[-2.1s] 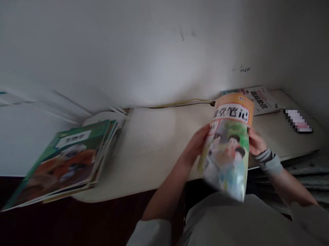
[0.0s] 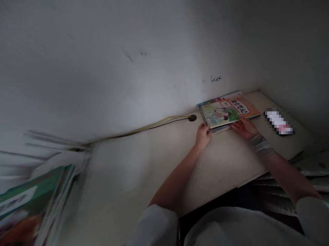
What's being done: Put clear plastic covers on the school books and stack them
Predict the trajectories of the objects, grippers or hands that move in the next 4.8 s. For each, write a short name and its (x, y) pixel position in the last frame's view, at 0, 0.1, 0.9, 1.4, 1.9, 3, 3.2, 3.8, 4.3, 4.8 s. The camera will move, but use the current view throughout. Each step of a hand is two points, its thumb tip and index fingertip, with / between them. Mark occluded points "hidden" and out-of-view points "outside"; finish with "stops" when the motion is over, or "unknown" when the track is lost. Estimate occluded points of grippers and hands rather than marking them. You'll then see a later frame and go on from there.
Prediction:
clear plastic book cover: hidden hidden hidden hidden hidden hidden hidden (159, 197) (176, 192) (165, 189)
left hand: (209, 131)/(213, 130) (210, 130)/(212, 128) (222, 120)/(225, 118) (218, 122)/(219, 117) (225, 127)/(220, 118) (221, 133)/(216, 119) (187, 151)/(182, 137) (176, 203)/(162, 189) (190, 219)/(195, 207) outside/(109, 240)
right hand: (238, 116)/(236, 116) (237, 116)/(235, 118) (242, 112)/(240, 113) (248, 105)/(244, 110) (254, 109)/(254, 109) (259, 105)/(257, 104) (217, 148)/(214, 137) (177, 186)/(173, 174) (207, 185)/(201, 173) (202, 210)/(195, 189)

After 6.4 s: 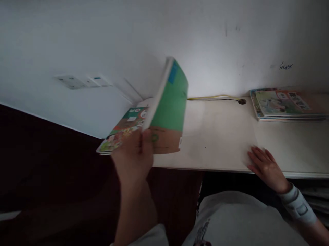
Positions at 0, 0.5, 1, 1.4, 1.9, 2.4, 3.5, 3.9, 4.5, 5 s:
green biology textbook: hidden (214, 136) (211, 139) (215, 142) (208, 139) (209, 140) (211, 140) stops
right hand: (250, 166)/(248, 154) (251, 165)/(249, 154) (254, 163)/(249, 148) (253, 160)/(243, 154) (242, 160)/(240, 144) (252, 157)/(248, 144) (249, 156)/(249, 145) (253, 152)/(249, 146) (250, 154)/(250, 144) (249, 151)/(250, 143)

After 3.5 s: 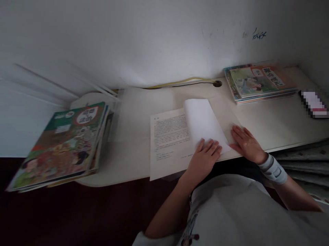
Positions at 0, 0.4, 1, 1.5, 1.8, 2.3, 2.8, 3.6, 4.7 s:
left hand: (218, 155)/(221, 149) (218, 155)/(221, 148) (223, 153)/(223, 145) (223, 145)/(223, 129) (224, 145)/(222, 129) (224, 145)/(222, 130) (225, 144)/(223, 130) (228, 144)/(224, 124) (233, 140)/(227, 119)
right hand: (231, 144)/(230, 132) (234, 140)/(230, 134) (231, 142)/(231, 132) (231, 139)/(231, 130) (231, 138)/(230, 132) (234, 134)/(232, 134) (234, 131)/(232, 129) (236, 130)/(234, 130) (229, 129)/(232, 125)

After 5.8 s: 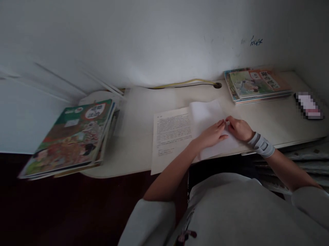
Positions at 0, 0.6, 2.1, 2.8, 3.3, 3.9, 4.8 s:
left hand: (228, 136)/(225, 123) (230, 134)/(222, 118) (218, 131)/(210, 117) (220, 130)/(215, 116) (207, 127)/(205, 117) (162, 118)/(160, 113) (164, 181)/(165, 186)
right hand: (229, 125)/(226, 121) (228, 126)/(223, 121) (217, 131)/(216, 118) (216, 134)/(214, 115) (212, 141)/(212, 120) (212, 141)/(208, 126) (212, 139)/(206, 120)

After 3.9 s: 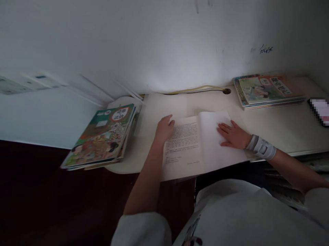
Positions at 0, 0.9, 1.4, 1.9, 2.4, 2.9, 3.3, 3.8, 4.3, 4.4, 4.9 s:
green biology textbook: (200, 142) (203, 138) (201, 137) (209, 135) (207, 135) (206, 135) (205, 134) (207, 135) stops
clear plastic book cover: (204, 145) (204, 142) (203, 140) (209, 138) (205, 138) (204, 138) (204, 138) (205, 138) (205, 138) stops
left hand: (175, 122)/(174, 117) (175, 181)/(175, 186) (172, 176)/(169, 175) (166, 168)/(164, 164) (165, 141)/(166, 136) (166, 141)/(166, 137) (165, 142)/(164, 137) stops
right hand: (220, 145)/(217, 130) (221, 142)/(216, 124) (219, 148)/(214, 127) (224, 146)/(219, 126) (218, 153)/(213, 132) (222, 144)/(217, 130) (225, 174)/(227, 149) (221, 174)/(219, 149) (218, 166)/(223, 141) (207, 155)/(211, 132) (206, 133)/(203, 126)

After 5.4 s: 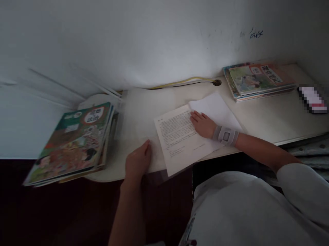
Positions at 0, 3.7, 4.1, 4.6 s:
green biology textbook: (196, 131) (222, 124) (216, 127) (215, 128)
clear plastic book cover: (194, 136) (226, 124) (217, 130) (216, 130)
left hand: (150, 147)/(150, 142) (170, 129)/(172, 127) (171, 125)/(176, 120) (184, 126)/(187, 123)
right hand: (196, 124)/(190, 118) (223, 118)/(220, 112) (208, 134)/(207, 117) (203, 147)/(199, 131)

